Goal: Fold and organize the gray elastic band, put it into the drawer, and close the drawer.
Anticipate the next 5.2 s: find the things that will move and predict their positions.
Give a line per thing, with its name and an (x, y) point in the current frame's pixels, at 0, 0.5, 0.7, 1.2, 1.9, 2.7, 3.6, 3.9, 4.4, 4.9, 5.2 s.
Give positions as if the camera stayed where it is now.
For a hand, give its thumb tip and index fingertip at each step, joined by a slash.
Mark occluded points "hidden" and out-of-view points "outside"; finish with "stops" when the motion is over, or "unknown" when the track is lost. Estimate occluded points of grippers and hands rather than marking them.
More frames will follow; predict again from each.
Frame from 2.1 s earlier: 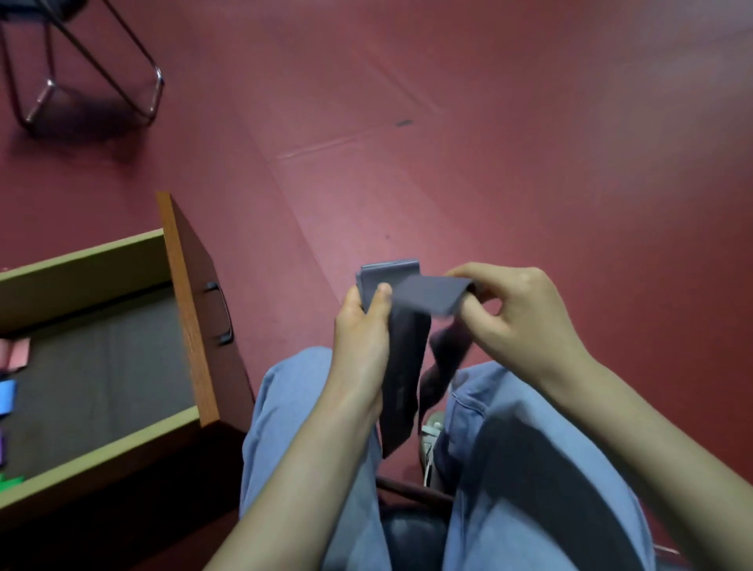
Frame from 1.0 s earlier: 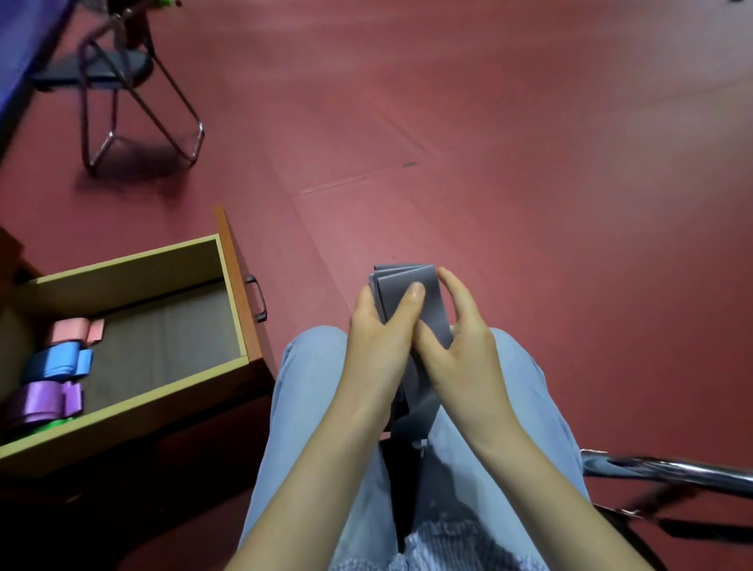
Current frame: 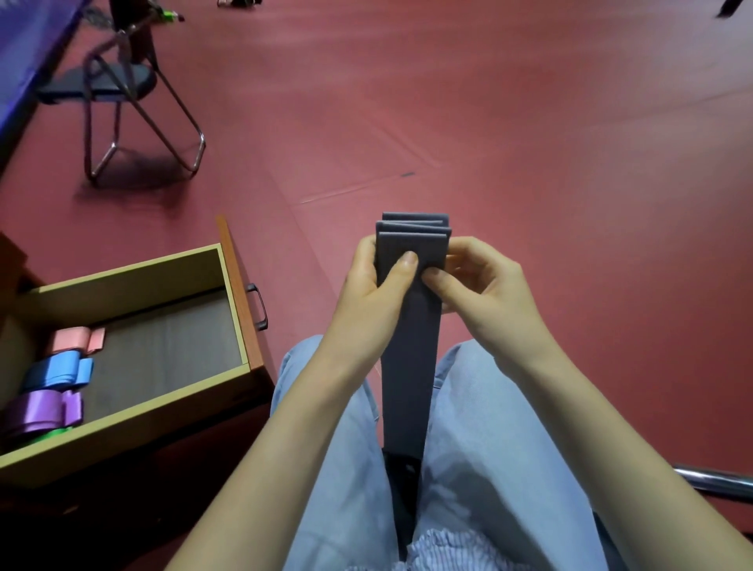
gray elastic band: (413, 318) (397, 349) (405, 355) (407, 353) (407, 340) (412, 336) (400, 369) (413, 356) (402, 378) (406, 406) (422, 385)
left hand: (412, 246)/(419, 232) (402, 309)/(425, 320) (398, 317)/(416, 315) (413, 330)/(421, 307) (412, 305)/(413, 277) (368, 281)/(437, 318) (416, 368)/(418, 330) (418, 363)/(419, 332) (373, 335)/(422, 381) (420, 365)/(441, 380) (427, 365)/(438, 346)
right hand: (418, 272)/(415, 251) (428, 314)/(417, 299) (433, 325)/(408, 318) (433, 322)/(412, 299) (415, 323)/(402, 306) (428, 315)/(419, 287) (406, 358)/(388, 347) (423, 338)/(402, 324) (415, 372)/(405, 326) (452, 418)/(408, 386) (456, 385)/(414, 347)

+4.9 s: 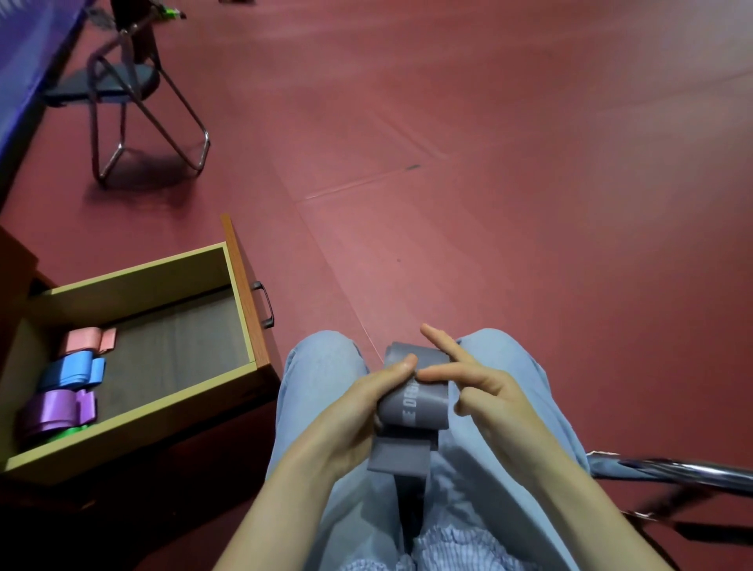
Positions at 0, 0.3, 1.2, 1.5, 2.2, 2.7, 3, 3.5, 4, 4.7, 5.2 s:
gray elastic band: (412, 406) (460, 428) (191, 351) (19, 322) (21, 346) (52, 390) (62, 389) (66, 385) (6, 368) (6, 368) hidden
wooden drawer with black handle: (155, 350) (155, 350) (155, 350) (155, 350) (155, 350) (155, 350) (155, 350) (155, 350) (148, 347) (117, 351) (62, 353)
left hand: (426, 363)/(448, 378) (433, 364)/(445, 343) (281, 344)/(291, 333) (168, 351)/(176, 342) (75, 378)/(35, 390) (87, 407)/(99, 406) (105, 408)/(111, 414) (88, 404)/(95, 412) (240, 334)/(235, 317) (203, 353)/(195, 326) (76, 404)/(63, 363)
right hand: (460, 416)/(414, 385) (463, 386)/(421, 345) (300, 370)/(290, 354) (188, 361)/(180, 352) (135, 369)/(134, 372) (122, 418)/(129, 419) (116, 415)/(129, 408) (148, 367)/(146, 371) (238, 315)/(239, 292) (200, 350)/(199, 342) (90, 405)/(91, 391)

